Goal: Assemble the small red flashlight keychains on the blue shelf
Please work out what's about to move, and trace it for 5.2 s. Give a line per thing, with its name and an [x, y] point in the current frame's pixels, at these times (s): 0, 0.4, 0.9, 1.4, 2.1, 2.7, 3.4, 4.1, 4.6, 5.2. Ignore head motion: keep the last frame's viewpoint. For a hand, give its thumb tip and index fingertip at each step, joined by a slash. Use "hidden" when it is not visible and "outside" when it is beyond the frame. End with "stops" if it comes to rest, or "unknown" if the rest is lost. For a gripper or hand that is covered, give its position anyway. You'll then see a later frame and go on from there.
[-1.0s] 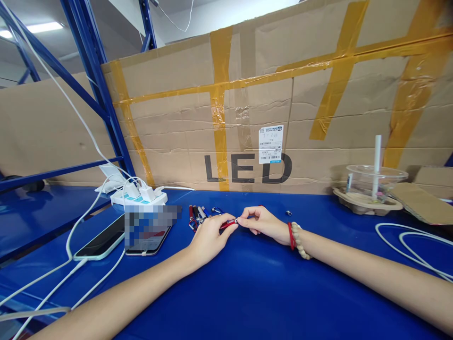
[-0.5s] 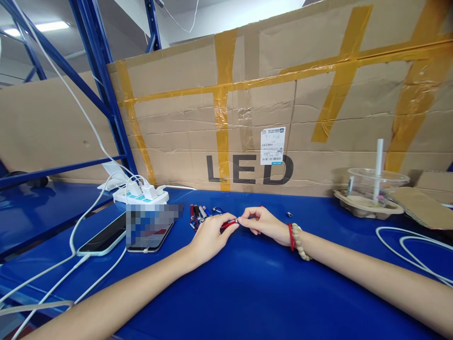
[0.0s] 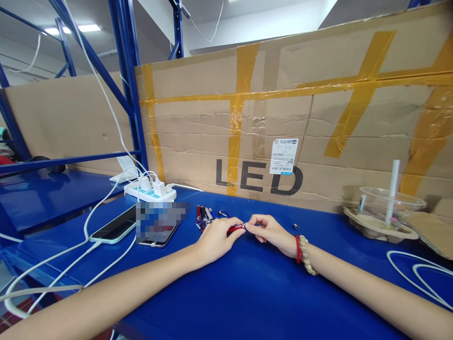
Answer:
small red flashlight keychain: [236, 228] [236, 228] [236, 226] [236, 225] [236, 230] [237, 233] [236, 228] [238, 228] [225, 206] [236, 219]
left hand: [244, 229]/[247, 231] [244, 229]/[247, 230] [244, 227]/[248, 228] [243, 225]/[246, 223] [244, 230]/[241, 235] [242, 235]/[236, 238] [242, 230]/[238, 231] [244, 231]/[246, 229] [232, 206]/[236, 203] [240, 220]/[245, 224]
right hand: [244, 225]/[251, 230] [244, 225]/[251, 230] [245, 225]/[251, 230] [245, 223]/[248, 228] [245, 231]/[250, 233] [242, 236]/[251, 237] [243, 225]/[246, 229] [246, 227]/[250, 233] [259, 201]/[255, 217] [268, 197]/[269, 201]

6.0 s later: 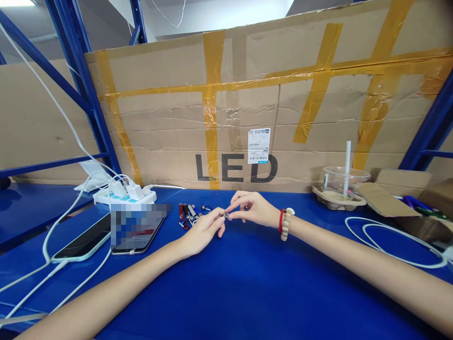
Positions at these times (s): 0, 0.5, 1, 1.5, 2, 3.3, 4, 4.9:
left hand: [225, 217]/[227, 225] [228, 218]/[231, 216] [228, 217]/[230, 215] [226, 225]/[230, 212] [225, 220]/[228, 208] [226, 222]/[231, 222] [224, 225]/[222, 229] [227, 223]/[234, 218]
right hand: [229, 219]/[224, 213] [230, 216]/[227, 213] [232, 215]/[228, 211] [227, 224]/[229, 224] [222, 218]/[227, 220] [230, 220]/[231, 222] [226, 224]/[234, 224] [227, 220]/[234, 226]

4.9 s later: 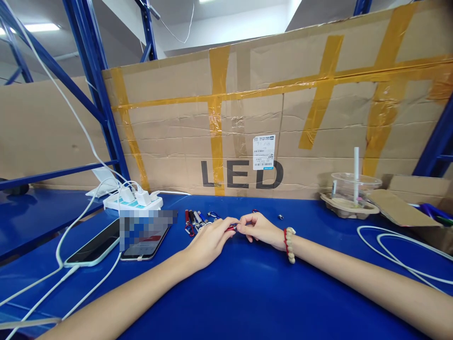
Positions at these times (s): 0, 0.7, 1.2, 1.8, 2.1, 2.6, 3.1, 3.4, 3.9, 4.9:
small red flashlight keychain: [231, 228] [231, 226] [230, 226] [223, 219] [219, 228] [224, 236] stops
left hand: [234, 231]/[241, 225] [232, 228]/[239, 229] [231, 227]/[238, 232] [230, 216]/[231, 222] [229, 212]/[230, 218] [236, 220]/[235, 228] [238, 222]/[239, 231] [239, 222]/[238, 232] stops
right hand: [234, 227]/[241, 233] [233, 225]/[241, 237] [233, 227]/[243, 237] [235, 219]/[231, 215] [235, 220]/[229, 215] [236, 222]/[229, 219] [237, 220]/[234, 226] stops

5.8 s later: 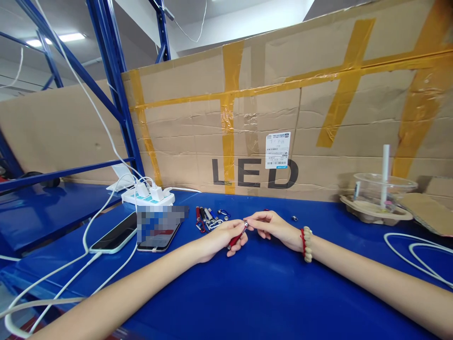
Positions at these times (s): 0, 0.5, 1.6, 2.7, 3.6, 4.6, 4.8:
left hand: [250, 221]/[249, 232] [251, 221]/[250, 231] [251, 221]/[250, 231] [241, 226]/[244, 236] [247, 222]/[249, 232] [251, 224]/[249, 234] [252, 224]/[250, 234]

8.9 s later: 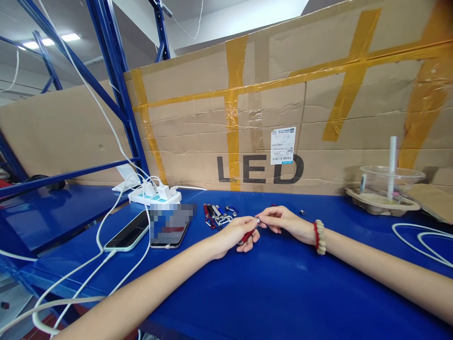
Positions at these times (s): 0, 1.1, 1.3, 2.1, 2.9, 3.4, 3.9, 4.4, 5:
small red flashlight keychain: [248, 234] [247, 235] [247, 235] [253, 230] [254, 223] [254, 226] [256, 227] [254, 223] [257, 221]
left hand: [262, 217]/[262, 228] [260, 218]/[261, 229] [260, 218]/[264, 229] [264, 218]/[267, 230] [256, 223]/[261, 227] [257, 228]/[260, 231] [258, 228]/[257, 232] [259, 225]/[262, 222] [259, 222]/[265, 220]
right hand: [260, 217]/[257, 223] [258, 218]/[257, 224] [258, 218]/[256, 224] [260, 219]/[259, 226] [259, 221]/[257, 224] [261, 227]/[261, 230] [262, 229]/[263, 231] [260, 225]/[262, 227] [261, 221]/[266, 230]

